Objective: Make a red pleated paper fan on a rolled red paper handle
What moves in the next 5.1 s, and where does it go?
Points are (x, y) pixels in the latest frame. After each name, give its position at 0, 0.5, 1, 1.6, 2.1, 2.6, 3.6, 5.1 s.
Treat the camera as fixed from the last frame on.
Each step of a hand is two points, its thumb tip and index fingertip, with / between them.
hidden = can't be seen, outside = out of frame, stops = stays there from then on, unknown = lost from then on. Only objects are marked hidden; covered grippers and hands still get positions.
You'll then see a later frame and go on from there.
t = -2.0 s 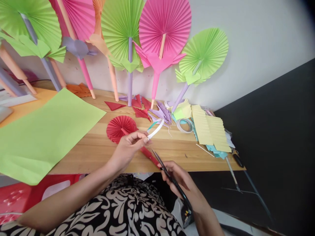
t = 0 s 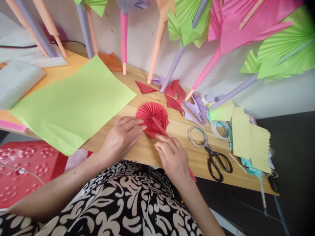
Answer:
left hand: (141, 132)/(148, 129) (141, 128)/(148, 125) (144, 132)/(145, 132) (147, 130)/(145, 134) (148, 131)/(149, 135) (146, 134)/(151, 136) (142, 133)/(147, 137) (143, 135)/(148, 136)
right hand: (159, 147)/(152, 147) (156, 144)/(152, 144) (159, 146)/(156, 146) (159, 147)/(155, 148) (159, 147)/(155, 148) (163, 147)/(159, 145) (155, 140)/(152, 140) (152, 131)/(153, 135)

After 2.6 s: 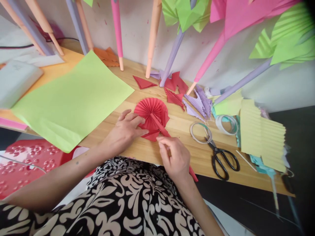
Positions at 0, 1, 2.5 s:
right hand: (161, 144)/(156, 141) (153, 137)/(150, 136) (150, 128)/(151, 131)

